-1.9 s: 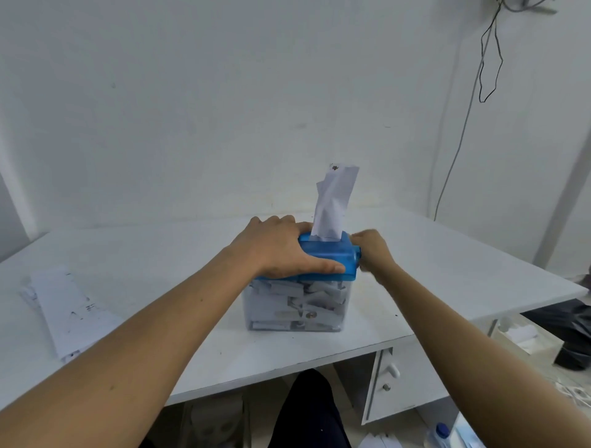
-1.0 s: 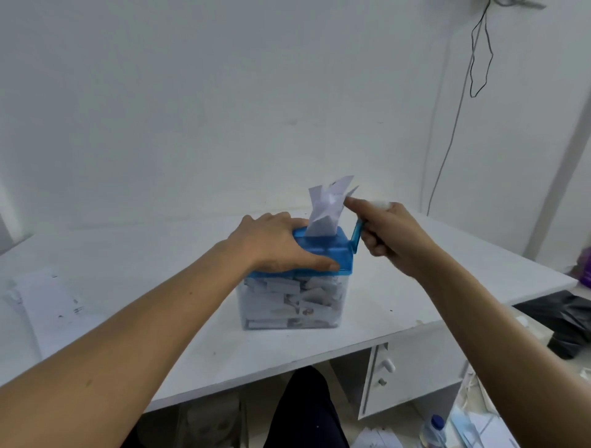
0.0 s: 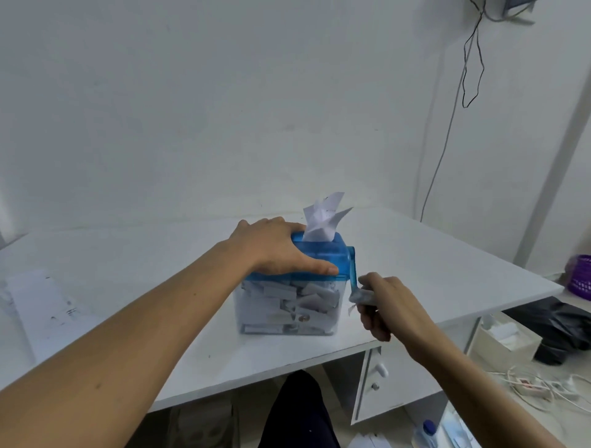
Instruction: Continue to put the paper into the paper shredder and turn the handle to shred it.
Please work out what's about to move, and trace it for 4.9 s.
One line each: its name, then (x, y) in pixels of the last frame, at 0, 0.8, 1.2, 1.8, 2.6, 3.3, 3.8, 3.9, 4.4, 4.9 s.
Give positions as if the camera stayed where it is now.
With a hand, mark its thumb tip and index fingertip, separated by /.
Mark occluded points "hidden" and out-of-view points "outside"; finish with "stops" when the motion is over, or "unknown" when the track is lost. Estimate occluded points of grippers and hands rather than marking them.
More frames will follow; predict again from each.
blue shredder crank handle: (355, 280) (353, 254) (353, 276) (354, 226) (350, 262) (352, 228) (349, 269) (350, 277) (347, 236) (350, 253)
left hand: (338, 266)/(315, 242) (337, 266)/(315, 244) (340, 265)/(311, 250) (335, 263)/(304, 236) (338, 263)/(306, 228) (337, 265)/(312, 233) (337, 265)/(308, 228) (338, 264)/(307, 227) (336, 265)/(310, 226) (337, 240)/(305, 227)
right hand: (359, 278)/(360, 306) (343, 240)/(345, 261) (353, 277)/(352, 292) (345, 197)/(358, 222) (345, 269)/(342, 291) (344, 189)/(351, 215) (348, 274)/(345, 287) (354, 275)/(348, 292) (336, 209)/(344, 232) (345, 270)/(341, 276)

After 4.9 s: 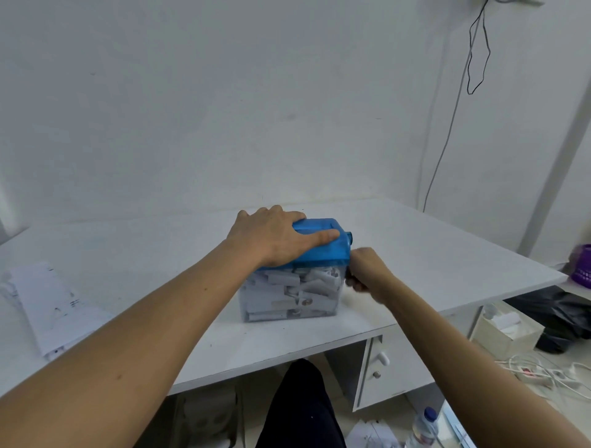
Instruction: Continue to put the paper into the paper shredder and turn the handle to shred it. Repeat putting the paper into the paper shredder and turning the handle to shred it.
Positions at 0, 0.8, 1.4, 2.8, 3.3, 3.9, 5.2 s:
blue shredder crank handle: (350, 243) (351, 242) (351, 230) stops
white paper strips with ink marks: (53, 305) (53, 305) (53, 305) (40, 311) (36, 315) (2, 278) (28, 295)
left hand: (337, 230)/(305, 218) (337, 233)/(309, 220) (320, 222)/(301, 209) (34, 313)/(30, 332) (44, 317)/(36, 321) (43, 315)/(40, 322) (4, 298)/(27, 297)
right hand: (346, 261)/(341, 266) (339, 242)/(337, 247) (319, 193)/(321, 200) (68, 321)/(90, 315) (78, 332)/(101, 300) (104, 298)/(95, 284) (124, 280)/(124, 267)

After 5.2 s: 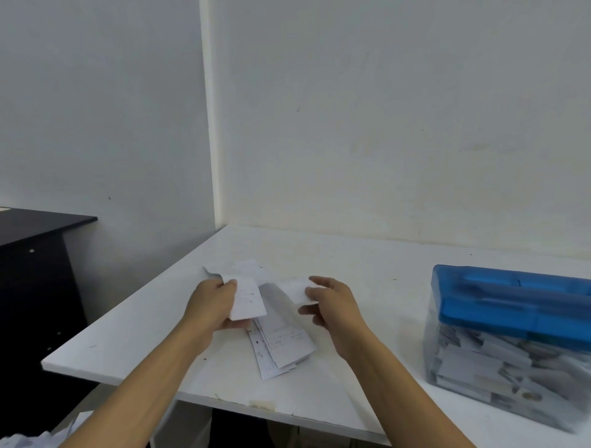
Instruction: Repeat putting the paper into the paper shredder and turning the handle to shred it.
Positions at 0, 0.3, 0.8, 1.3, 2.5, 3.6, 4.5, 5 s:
white paper strips with ink marks: (259, 291) (266, 287) (264, 283) (290, 262) (505, 249) (526, 257) (528, 269) (583, 274)
left hand: (232, 284)/(244, 288) (256, 296)/(271, 295) (271, 282)/(276, 275) (292, 261)/(301, 264) (471, 258)/(472, 230) (493, 274)/(474, 225) (478, 275)/(480, 239) (574, 302)/(464, 219)
right hand: (310, 294)/(308, 281) (294, 296)/(290, 286) (290, 312)/(278, 316) (301, 280)/(285, 290) (497, 259)/(493, 254) (514, 264)/(527, 278) (544, 376)/(542, 336) outside

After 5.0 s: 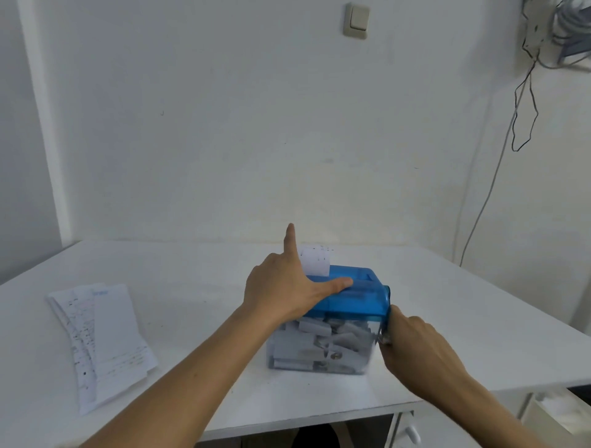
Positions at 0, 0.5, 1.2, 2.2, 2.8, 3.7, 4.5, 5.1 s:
blue shredder crank handle: (385, 322) (396, 278) (390, 300) (396, 300) (416, 302) (396, 302) (406, 273) (399, 298)
left hand: (352, 279)/(291, 221) (357, 284)/(304, 223) (363, 290)/(303, 220) (372, 296)/(312, 217) (369, 296)/(309, 221) (371, 294)/(327, 262) stops
right hand: (379, 331)/(380, 327) (373, 265)/(393, 266) (372, 305)/(367, 320) (385, 313)/(380, 317) (404, 276)/(424, 312) (378, 331)/(382, 333) (396, 222)/(407, 248) (388, 305)/(388, 320)

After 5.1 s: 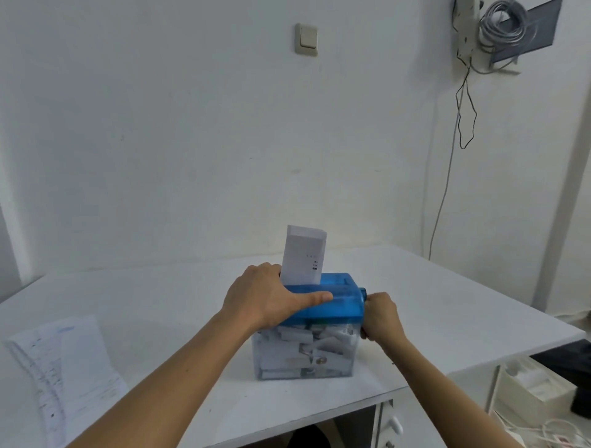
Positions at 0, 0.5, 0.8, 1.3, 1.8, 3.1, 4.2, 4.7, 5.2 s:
blue shredder crank handle: (364, 297) (373, 313) (371, 279) (363, 290) (374, 301) (368, 318) (379, 301) (366, 274) (365, 288)
left hand: (332, 294)/(298, 272) (334, 297)/(295, 277) (332, 297)/(293, 276) (332, 294)/(295, 277) (333, 295)/(292, 276) (338, 296)/(289, 293) (343, 301)/(321, 277) (343, 299)/(319, 270) (348, 303)/(329, 277)
right hand: (358, 304)/(359, 319) (372, 303)/(380, 334) (360, 257)/(379, 281) (348, 278)/(350, 294) (372, 284)/(391, 319) (358, 322)/(354, 337) (367, 307)/(384, 302) (358, 246)/(376, 258) (343, 273)/(341, 284)

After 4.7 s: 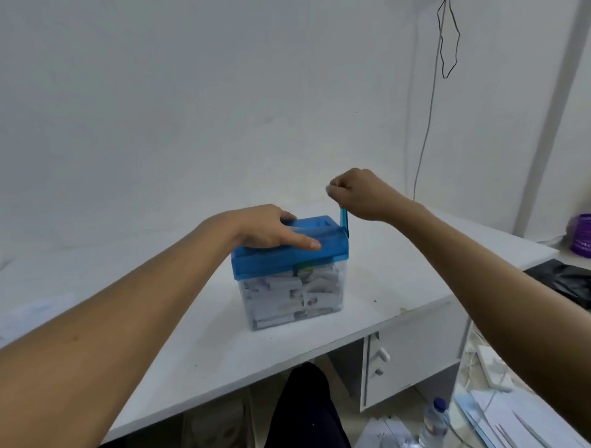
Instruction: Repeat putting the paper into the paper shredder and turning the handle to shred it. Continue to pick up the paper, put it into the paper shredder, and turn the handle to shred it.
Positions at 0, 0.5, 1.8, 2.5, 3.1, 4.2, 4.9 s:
blue shredder crank handle: (344, 217) (346, 233) (348, 234) (361, 220) (347, 208) (336, 252) (336, 252)
left hand: (318, 244)/(295, 220) (323, 246)/(305, 224) (326, 246)/(307, 221) (327, 245)/(307, 225) (325, 243)/(306, 222) (292, 205)/(275, 189) (22, 340)/(20, 333)
right hand: (333, 189)/(351, 199) (322, 220)/(321, 231) (333, 242)/(331, 247) (360, 93)/(377, 117) (326, 197)/(336, 198) (309, 191)/(298, 189) (46, 350)/(104, 324)

